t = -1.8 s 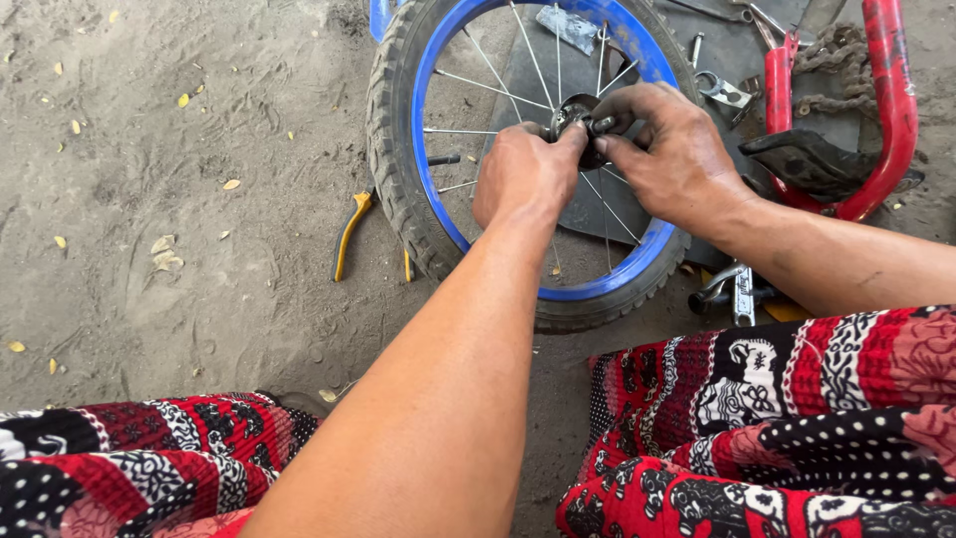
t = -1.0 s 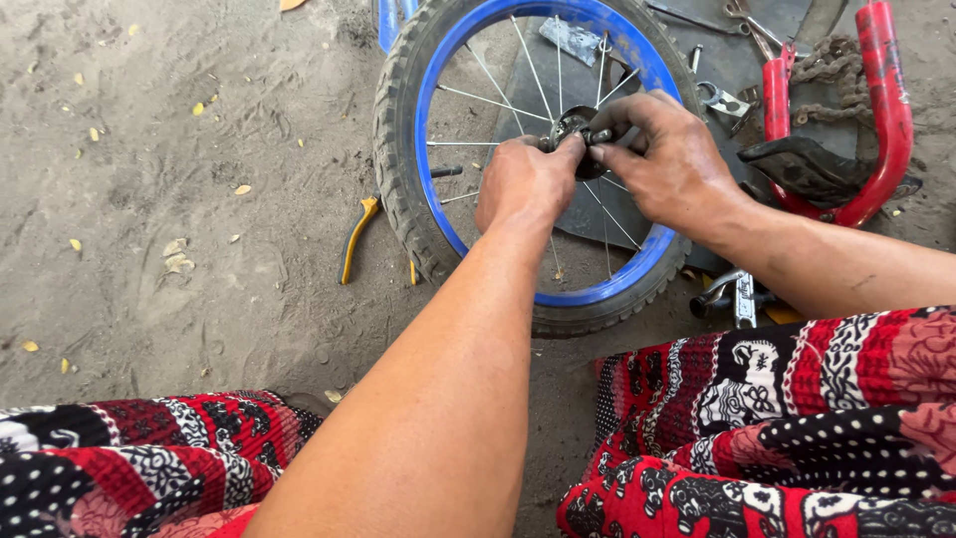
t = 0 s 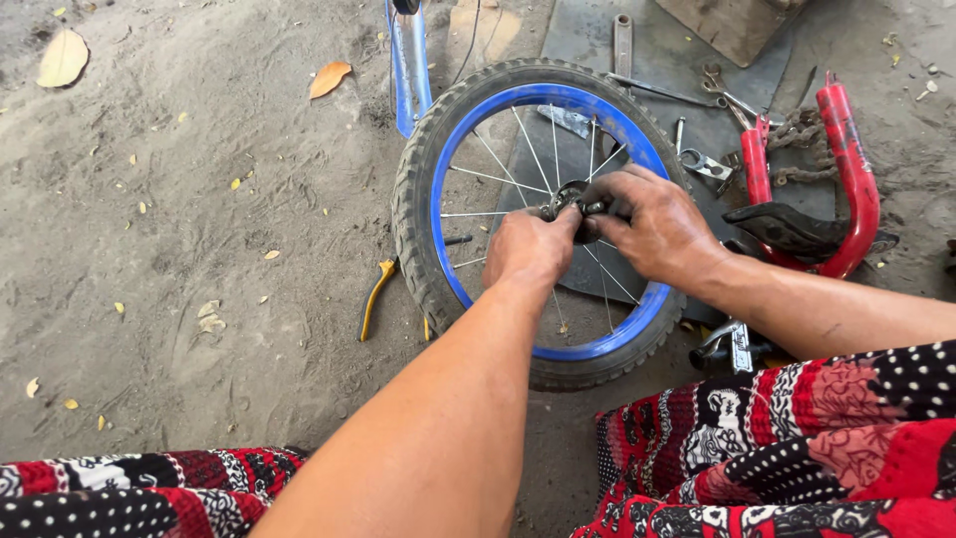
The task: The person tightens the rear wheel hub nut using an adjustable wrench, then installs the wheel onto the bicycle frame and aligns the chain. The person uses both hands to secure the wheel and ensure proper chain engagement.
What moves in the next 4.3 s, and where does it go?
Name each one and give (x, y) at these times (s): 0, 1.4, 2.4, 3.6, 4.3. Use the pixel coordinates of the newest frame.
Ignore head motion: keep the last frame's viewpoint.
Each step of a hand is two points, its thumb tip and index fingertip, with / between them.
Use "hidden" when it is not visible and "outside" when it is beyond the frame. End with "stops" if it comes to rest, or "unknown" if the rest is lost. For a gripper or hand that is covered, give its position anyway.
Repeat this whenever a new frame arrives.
right hand: (594, 224)/(592, 200) (601, 219)/(594, 195) (603, 219)/(602, 197) (606, 214)/(595, 190) (600, 210)/(602, 183)

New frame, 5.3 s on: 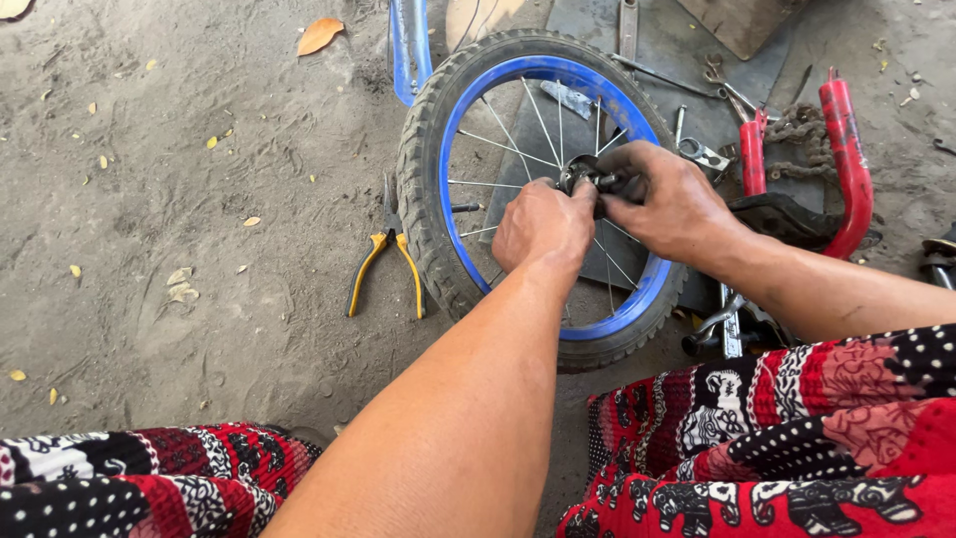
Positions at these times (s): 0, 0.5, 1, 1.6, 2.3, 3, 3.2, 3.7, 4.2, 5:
small bicycle wheel with blue rim: (554, 199) (554, 199) (555, 203) (556, 203) (556, 204) (555, 203) (555, 206) (545, 196) (538, 194) (499, 199)
silver adjustable wrench: (730, 324) (730, 324) (730, 324) (730, 324) (730, 324) (730, 324) (730, 324) (730, 324) (726, 320) (673, 299)
small metal hub nut: (602, 181) (602, 183) (603, 187) (607, 189) (609, 191) (609, 190) (612, 194) (559, 223) stops
left hand: (592, 183)/(560, 201) (592, 184)/(557, 200) (593, 187)/(560, 201) (594, 189)/(561, 202) (593, 188)/(560, 199) (591, 188)/(560, 201) (593, 192)/(559, 202) (579, 189)/(540, 186) (688, 278)/(677, 270) (631, 228)/(614, 248)
right hand: (609, 200)/(607, 166) (610, 203)/(610, 168) (608, 204)/(607, 177) (610, 201)/(606, 174) (611, 202)/(604, 175) (608, 200)/(610, 174) (613, 202)/(601, 173) (639, 247)/(642, 239) (726, 282)/(729, 279) (659, 289)/(635, 313)

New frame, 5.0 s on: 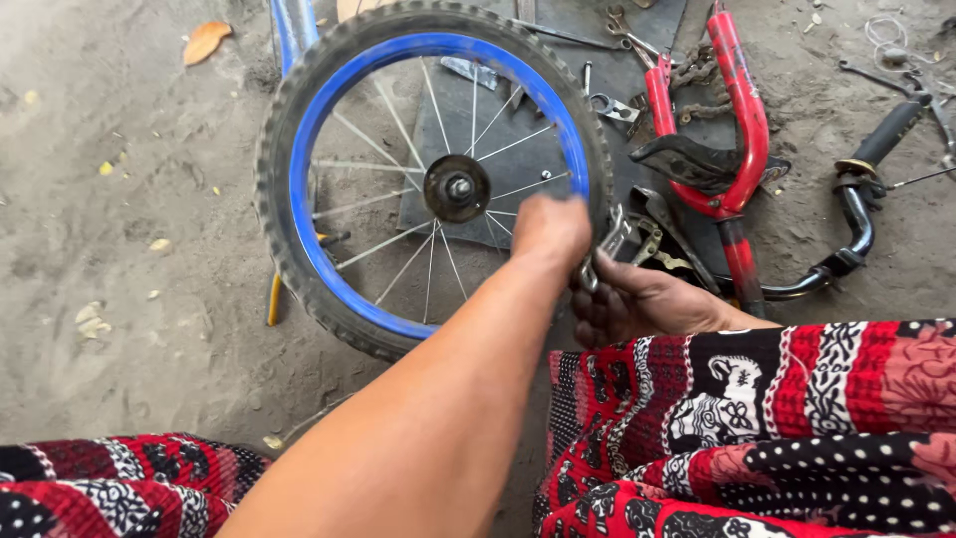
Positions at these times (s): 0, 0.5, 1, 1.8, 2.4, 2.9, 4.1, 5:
small bicycle wheel with blue rim: (438, 185) (447, 182) (471, 188) stops
silver adjustable wrench: (597, 266) (574, 267) (569, 279) (552, 281) (552, 271) (555, 268) (583, 242) (529, 284)
small metal hub nut: (459, 188) (459, 188) (459, 188) (459, 188) (478, 196) (491, 192) (501, 183) (502, 185)
left hand: (575, 199)/(563, 221) (582, 201)/(595, 200) (445, 195)/(436, 201) (487, 178)/(447, 171) (490, 184)/(476, 194) (494, 185)/(469, 188) (493, 180)/(453, 172) (493, 180)/(455, 178)
right hand: (606, 257)/(586, 285) (571, 261)/(555, 269) (560, 223)/(545, 223) (551, 224)/(543, 229) (553, 223)/(541, 231) (550, 218)/(540, 222) (561, 198)/(561, 219) (535, 225)/(520, 239)

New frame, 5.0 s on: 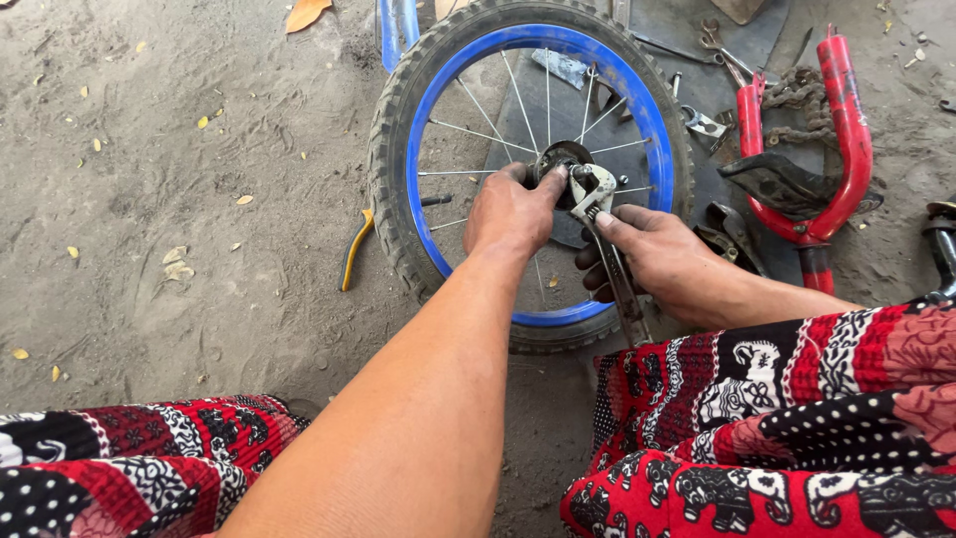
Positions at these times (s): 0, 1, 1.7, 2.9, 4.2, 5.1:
silver adjustable wrench: (612, 260) (670, 216) (623, 253) (654, 247) (682, 158) (636, 247)
right hand: (603, 215)/(584, 230) (655, 183)/(652, 183) (609, 210)/(595, 220) (639, 207)/(632, 206) (630, 163)/(627, 140) (616, 207)/(608, 210)

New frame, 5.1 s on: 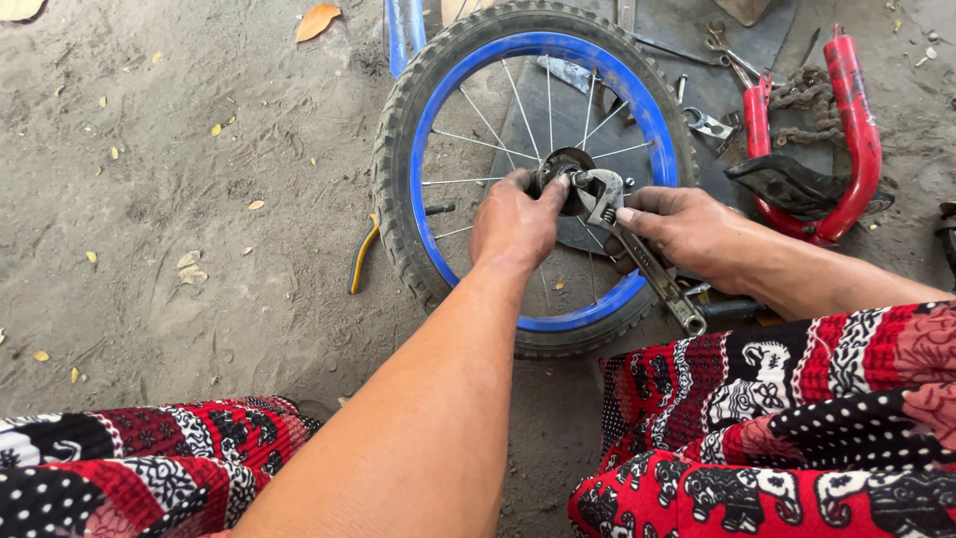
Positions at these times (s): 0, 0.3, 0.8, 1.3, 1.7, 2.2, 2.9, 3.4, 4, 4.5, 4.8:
silver adjustable wrench: (642, 253) (648, 241) (679, 157) (661, 230) (624, 263) (659, 224) (692, 189) (618, 267) (627, 256) (690, 135) (654, 245)
right hand: (620, 214)/(613, 216) (618, 205)/(609, 216) (628, 162)/(623, 141) (643, 179)/(633, 186) (618, 220)/(602, 229) (621, 190)/(616, 203) (655, 164)/(658, 151) (621, 223)/(604, 230) (611, 207)/(600, 220) (638, 148)/(636, 137) (631, 203)/(621, 208)

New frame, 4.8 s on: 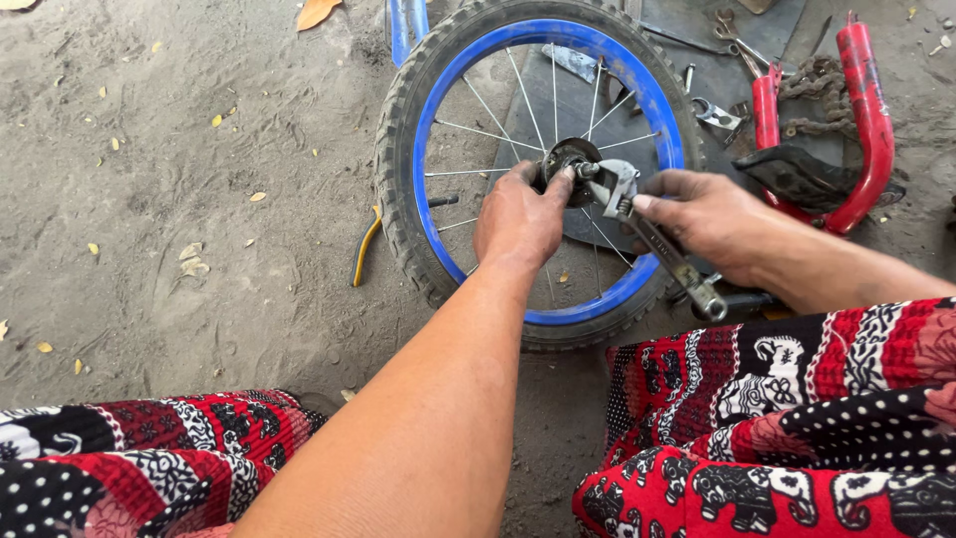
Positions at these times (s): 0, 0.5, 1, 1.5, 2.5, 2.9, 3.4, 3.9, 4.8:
silver adjustable wrench: (660, 242) (605, 271) (672, 201) (710, 163) (602, 273) (644, 246) (721, 148) (648, 254) (698, 93)
right hand: (637, 199)/(627, 204) (609, 212)/(592, 216) (635, 181)/(632, 179) (669, 145)/(666, 149) (607, 209)/(590, 220) (625, 197)/(616, 206) (669, 136)/(669, 128) (635, 210)/(619, 208) (644, 137)/(629, 122)

